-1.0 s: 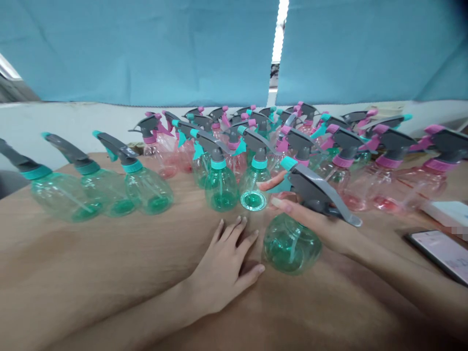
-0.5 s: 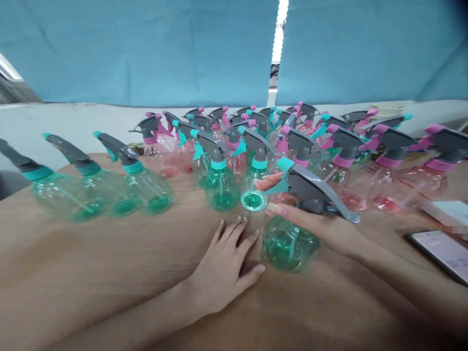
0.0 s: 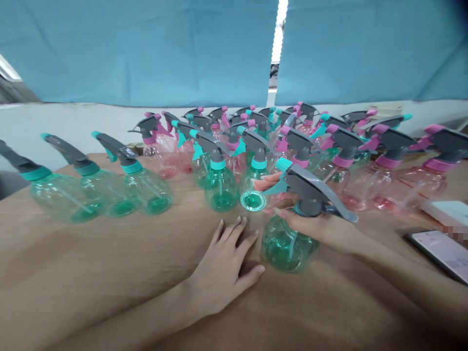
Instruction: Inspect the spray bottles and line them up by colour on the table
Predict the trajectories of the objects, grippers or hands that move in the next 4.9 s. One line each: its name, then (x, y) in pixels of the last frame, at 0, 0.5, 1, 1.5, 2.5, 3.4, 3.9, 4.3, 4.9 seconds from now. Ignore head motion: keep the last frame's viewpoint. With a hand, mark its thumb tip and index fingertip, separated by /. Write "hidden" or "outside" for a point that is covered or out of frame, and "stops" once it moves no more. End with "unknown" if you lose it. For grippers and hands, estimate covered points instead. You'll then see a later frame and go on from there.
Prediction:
green spray bottle with grey and teal trigger: (295, 219) (296, 219) (296, 220) (296, 220) (300, 221) (290, 218) (286, 216) (296, 214) (300, 221)
right hand: (275, 209)/(261, 200) (276, 211)/(261, 207) (276, 209)/(257, 188) (276, 211)/(261, 200) (289, 217)/(273, 202) unknown

